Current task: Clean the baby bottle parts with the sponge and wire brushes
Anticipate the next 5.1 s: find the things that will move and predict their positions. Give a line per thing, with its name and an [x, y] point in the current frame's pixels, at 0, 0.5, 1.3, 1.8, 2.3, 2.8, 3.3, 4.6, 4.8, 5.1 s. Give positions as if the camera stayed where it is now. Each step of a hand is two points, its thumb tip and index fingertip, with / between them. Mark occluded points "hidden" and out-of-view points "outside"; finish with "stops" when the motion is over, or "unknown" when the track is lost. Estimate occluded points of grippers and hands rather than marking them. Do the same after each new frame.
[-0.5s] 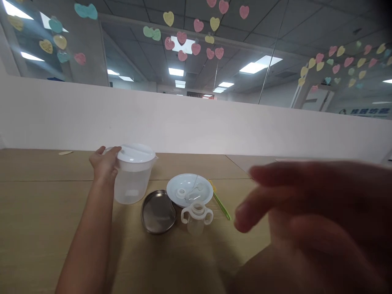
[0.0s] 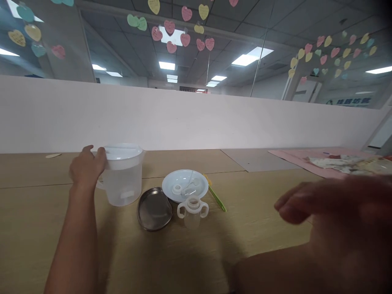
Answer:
yellow sponge brush with green handle: [214, 194] [214, 194] [214, 192] [213, 159] [200, 159] [201, 158] [200, 159] [202, 153] [206, 152] [202, 154]
weighted straw with round disc: [190, 189] [190, 189] [188, 173] [187, 162] [175, 157] [176, 156] stops

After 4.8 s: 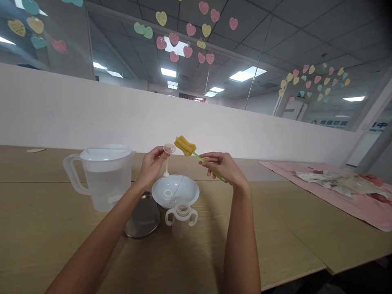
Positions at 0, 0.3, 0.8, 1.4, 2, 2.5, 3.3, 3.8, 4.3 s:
yellow sponge brush with green handle: [200, 158] [196, 160] [197, 161] [196, 162] [197, 164] [195, 164] [193, 175] [198, 170] [202, 173]
weighted straw with round disc: [168, 157] [168, 157] [171, 161] [174, 164] [162, 159] [167, 159] [166, 157] [153, 178] [139, 203]
left hand: [170, 151]/[170, 151] [172, 153]/[172, 151] [175, 158]/[174, 157] [179, 161]/[178, 161] [165, 155]/[164, 155] [170, 156]/[163, 155] [164, 149]/[162, 148] [159, 174]/[159, 172] [155, 188]/[146, 188]
right hand: [201, 164]/[198, 158] [198, 166]/[195, 160] [198, 168]/[195, 161] [197, 168]/[194, 162] [200, 170]/[196, 165] [200, 169]/[196, 165] [198, 180]/[193, 176] [204, 176]/[200, 171] [207, 181]/[201, 172]

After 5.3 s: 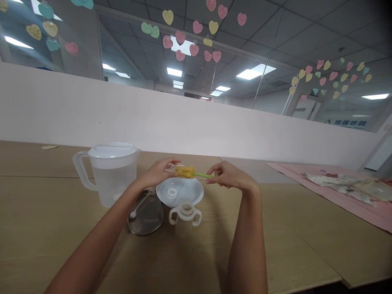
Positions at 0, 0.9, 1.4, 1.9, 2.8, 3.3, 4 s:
yellow sponge brush with green handle: [201, 175] [198, 169] [204, 169] [205, 169] [207, 175] [204, 169] [207, 166]
clear bottle cap: [173, 170] [171, 164] [147, 199] [146, 205] stops
clear silicone nipple: hidden hidden hidden hidden [181, 173] [182, 163] [157, 186]
left hand: [179, 174]/[182, 164] [176, 168]/[177, 158] [150, 199]/[156, 188] unknown
right hand: [205, 183]/[207, 178] [208, 170]/[211, 180] [212, 171]/[216, 180] [212, 173]/[214, 179] [213, 179]/[214, 183] [212, 173]/[211, 175] [214, 171]/[213, 171]

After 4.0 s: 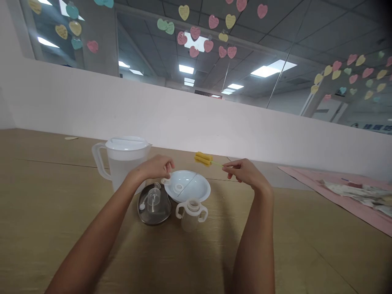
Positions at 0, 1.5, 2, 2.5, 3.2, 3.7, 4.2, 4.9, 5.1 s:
yellow sponge brush with green handle: [216, 163] [217, 166] [214, 167] [196, 169] [204, 158] [203, 160] [205, 160] [213, 157] [224, 147]
clear silicone nipple: [165, 180] [160, 204] stops
white collar ring: [178, 187] [178, 187] [179, 185] [179, 156] [156, 191] [157, 198] [158, 205] stops
baby bottle with white handles: [192, 214] [192, 214] [192, 214] [192, 214] [192, 214] [192, 214] [192, 214] [195, 201] [198, 193]
left hand: [168, 176]/[173, 170] [176, 180]/[179, 182] [177, 188]/[177, 189] [178, 158]/[178, 161] [156, 193]/[157, 188] unknown
right hand: [223, 169]/[222, 169] [223, 173]/[222, 173] [220, 172]/[219, 172] [202, 170]/[201, 174] [211, 162]/[210, 163] [210, 164]/[209, 164] [213, 163]/[211, 164] [221, 160]/[220, 160] [230, 154]/[227, 152]

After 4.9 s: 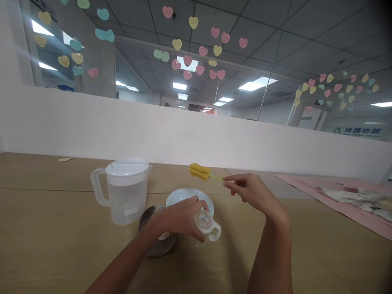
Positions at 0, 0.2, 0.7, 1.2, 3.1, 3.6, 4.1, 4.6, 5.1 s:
yellow sponge brush with green handle: [217, 177] [227, 168] [218, 189] [207, 189] hidden [220, 223] stops
thin wire brush: [190, 206] [190, 206] [190, 206] [190, 206] [186, 209] [204, 173] [210, 164] [214, 163] [216, 161]
weighted straw with round disc: [148, 225] [148, 225] [148, 225] [148, 225] [148, 225] [155, 206] [187, 188] [189, 184] [193, 180]
baby bottle with white handles: [203, 226] [206, 218] [183, 188] [187, 187] [202, 245] stops
left hand: [206, 245]/[208, 218] [208, 230]/[211, 203] [194, 192]/[196, 181] [188, 189]/[199, 180] unknown
right hand: [225, 182]/[223, 181] [234, 177]/[230, 173] [228, 193]/[225, 192] [217, 193]/[212, 192] [190, 207]/[187, 208] [199, 184]/[195, 183] [196, 177]/[192, 173] [203, 174]/[196, 171] [203, 173]/[196, 170]

